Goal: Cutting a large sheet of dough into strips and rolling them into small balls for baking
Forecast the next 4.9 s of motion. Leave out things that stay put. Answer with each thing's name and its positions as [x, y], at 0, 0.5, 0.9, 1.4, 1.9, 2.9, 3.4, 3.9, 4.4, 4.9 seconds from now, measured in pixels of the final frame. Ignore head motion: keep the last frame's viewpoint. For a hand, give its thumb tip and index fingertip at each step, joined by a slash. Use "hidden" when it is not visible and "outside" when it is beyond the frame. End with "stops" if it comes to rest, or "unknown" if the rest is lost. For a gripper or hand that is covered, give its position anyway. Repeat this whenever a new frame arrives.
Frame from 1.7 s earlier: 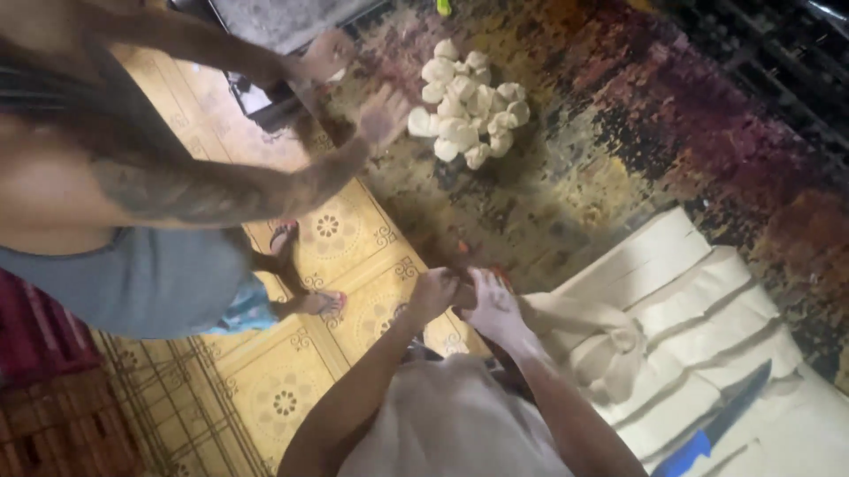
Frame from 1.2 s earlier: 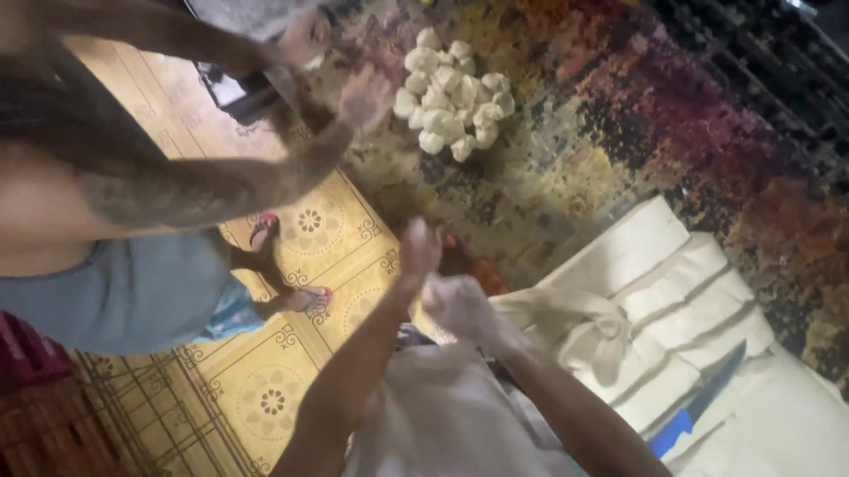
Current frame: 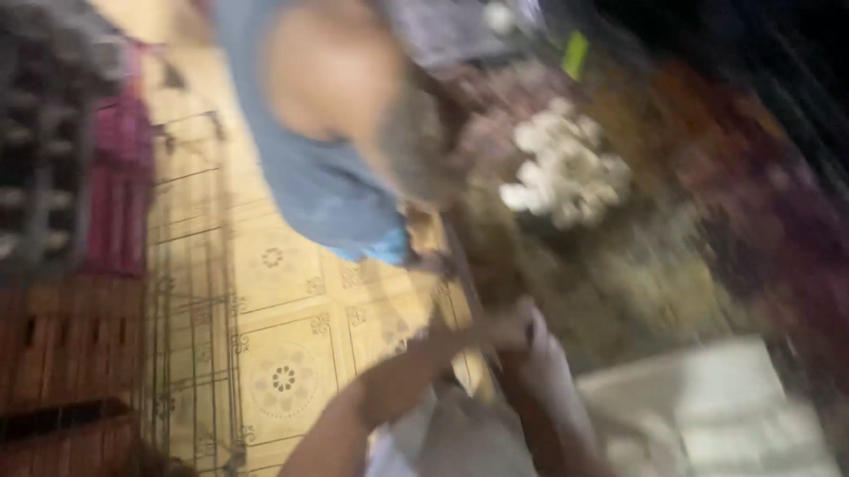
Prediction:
long dough strip: hidden hidden hidden hidden [624, 440] [623, 452] [636, 470] [606, 443] [598, 453] [587, 416]
small dough piece: hidden hidden hidden hidden hidden hidden [540, 334] [595, 239] stops
left hand: [532, 330]/[539, 319] [541, 321]/[526, 332] [547, 341]/[549, 320] [558, 360]/[547, 367] [549, 303]/[543, 281] [587, 355]/[568, 354] [573, 360]/[580, 327] [586, 385]/[583, 379] [583, 323]/[574, 313] [572, 383]/[571, 378]
right hand: [525, 348]/[536, 319] [528, 362]/[533, 366] [530, 346]/[561, 323] [521, 388]/[542, 373] [521, 361]/[526, 352] [569, 368]/[573, 374] [552, 375]/[571, 339] [567, 402]/[597, 377] [557, 386]/[565, 381] [570, 418]/[601, 390]

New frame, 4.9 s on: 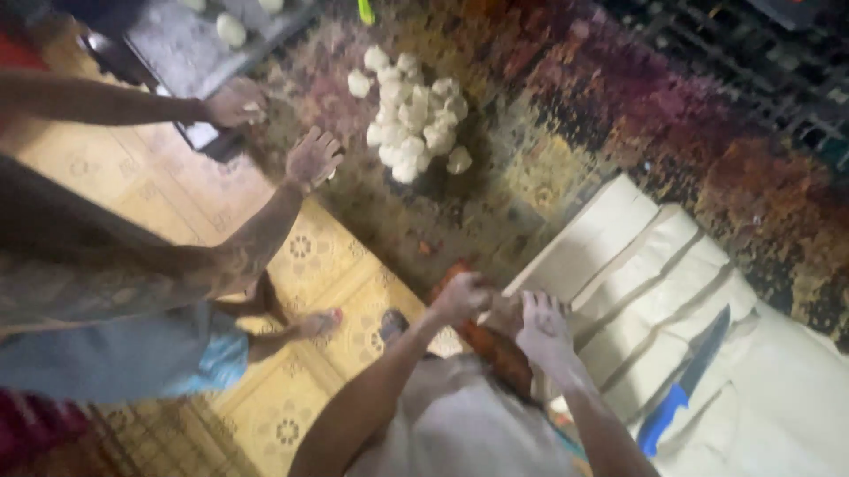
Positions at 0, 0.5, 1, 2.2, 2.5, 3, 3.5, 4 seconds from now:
long dough strip: [517, 321] [519, 320] [487, 312] [487, 305] [497, 294] [494, 297] [478, 296] [508, 306]
left hand: [492, 301]/[491, 296] [510, 283]/[501, 295] [468, 259]/[463, 240] [482, 276]/[475, 289] [474, 257]/[453, 211] [492, 297]/[493, 288] [477, 278]/[464, 290] [508, 315]/[504, 302]
right hand: [505, 331]/[518, 292] [504, 316]/[512, 282] [474, 319]/[483, 307] [480, 320]/[485, 315] [489, 275]/[499, 255] [500, 320]/[495, 285] [479, 313]/[480, 316] [535, 323]/[524, 318]

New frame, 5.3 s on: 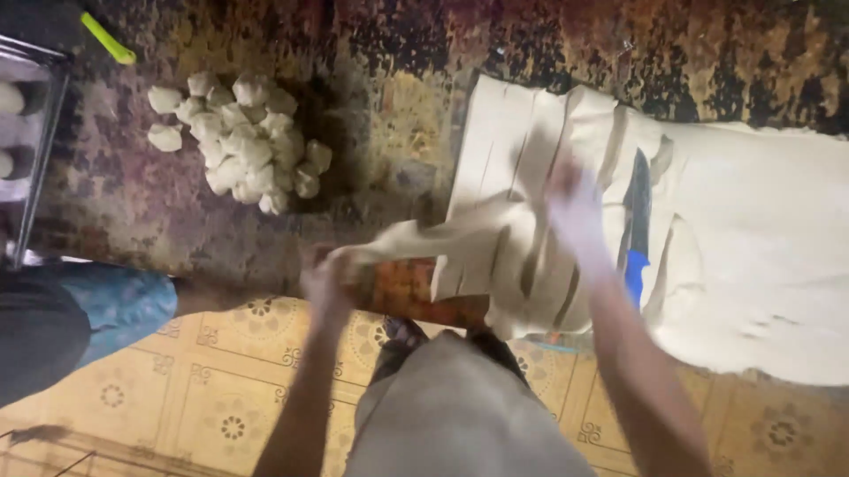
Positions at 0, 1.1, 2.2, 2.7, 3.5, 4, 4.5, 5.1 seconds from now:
long dough strip: [444, 232] [504, 245] [485, 249] [472, 259] [499, 235] [489, 252] [503, 235] [480, 271]
small dough piece: hidden [364, 306] [217, 231] stops
small dough piece: hidden hidden hidden hidden hidden [337, 278] [264, 237] [264, 237]
left hand: [348, 249]/[336, 242] [371, 303]/[371, 302] [346, 297]/[349, 311] [318, 280]/[308, 289] [372, 288]/[374, 289] [326, 283]/[327, 291] [385, 297]/[383, 287] [317, 278]/[294, 276]
right hand: [540, 179]/[558, 151] [391, 347]/[361, 295] [371, 341]/[344, 286] [342, 348]/[354, 335] [394, 324]/[377, 276] [366, 341]/[365, 327] [398, 316]/[385, 282] [339, 382]/[351, 358]

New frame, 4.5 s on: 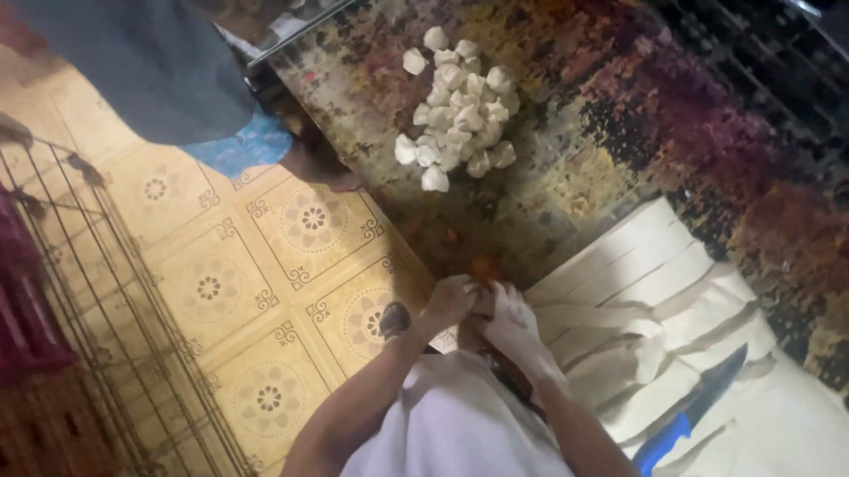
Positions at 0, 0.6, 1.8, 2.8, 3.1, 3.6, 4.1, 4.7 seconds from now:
long dough strip: [604, 321] [602, 327] [612, 328] [616, 323] [609, 333] [614, 340] [616, 335] [615, 343]
small dough piece: hidden hidden [481, 262] [470, 188] stops
left hand: [481, 290]/[478, 283] [462, 236]/[447, 221] [489, 254]/[478, 268] [526, 271]/[515, 281] [493, 237]/[480, 203] [502, 304]/[513, 294] [537, 302]/[528, 287] [527, 284]/[512, 287]
right hand: [478, 311]/[487, 279] [437, 315]/[459, 306] [485, 304]/[495, 308] [510, 306]/[520, 296] [484, 290]/[494, 272] [514, 331]/[519, 316] [534, 320]/[536, 310] [486, 334]/[499, 303]

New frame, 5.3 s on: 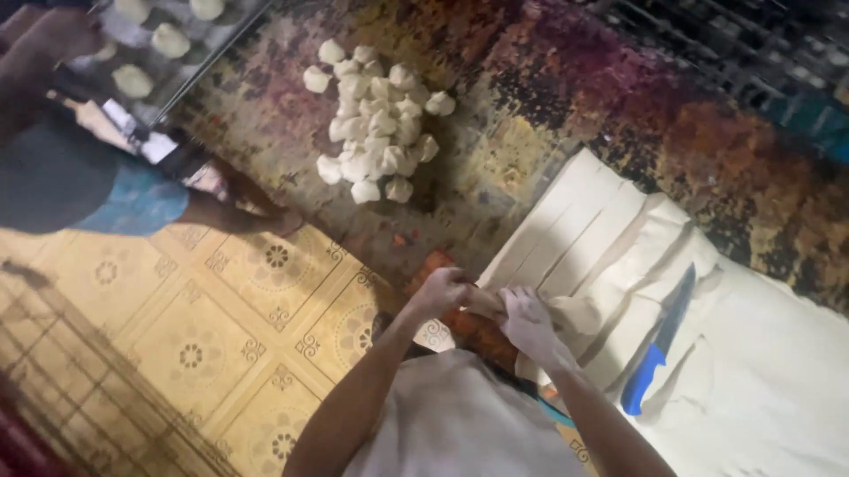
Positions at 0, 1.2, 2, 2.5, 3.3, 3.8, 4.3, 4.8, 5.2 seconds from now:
long dough strip: [550, 311] [492, 314] [490, 302] [471, 298] [486, 299] [487, 308] [463, 303] [476, 278] hidden
long dough strip: [621, 272] [621, 272] [621, 272] [621, 272] [621, 272] [621, 272] [621, 272] [621, 272] [642, 283]
left hand: [476, 294]/[479, 283] [467, 281]/[459, 248] [470, 260]/[461, 271] [465, 294]/[462, 280] [468, 264]/[458, 278] [487, 321]/[479, 301] [461, 285]/[447, 297] [435, 259]/[434, 233] [565, 330]/[555, 326]
right hand: [500, 323]/[498, 301] [469, 295]/[458, 256] [463, 300]/[468, 278] [476, 311]/[459, 274] [467, 304]/[473, 295] [477, 330]/[468, 291] [462, 318]/[465, 308] [455, 269]/[466, 294] [640, 356]/[689, 353]

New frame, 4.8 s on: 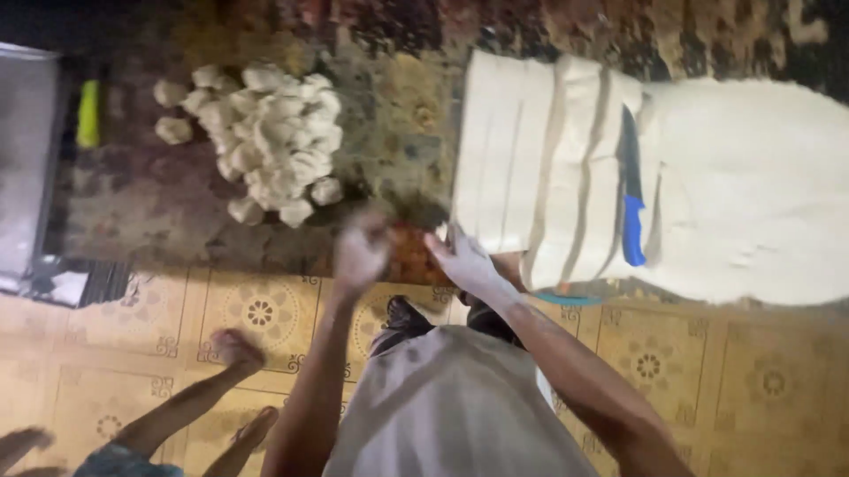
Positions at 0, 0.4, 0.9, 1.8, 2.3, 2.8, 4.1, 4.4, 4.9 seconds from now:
blue-handled knife: [633, 188] [633, 181] [682, 168] [671, 192] stops
long dough strip: [565, 172] [581, 158] [581, 160] [456, 222] [499, 230] [529, 166] [545, 170] [533, 183] [532, 177]
left hand: [395, 240]/[379, 218] [546, 232]/[534, 234] [597, 86]/[593, 46] [399, 254]/[373, 222] [419, 225]/[407, 212] [403, 233]/[394, 205] [409, 230]/[411, 248] [383, 217]/[363, 205] [408, 243]/[406, 254]
right hand: [418, 240]/[442, 256] [619, 216]/[658, 189] [704, 181]/[714, 160] [523, 263]/[556, 222] [541, 252]/[541, 208] [417, 253]/[404, 220] [430, 262]/[418, 245] [400, 284]/[408, 279] [423, 270]/[409, 237]

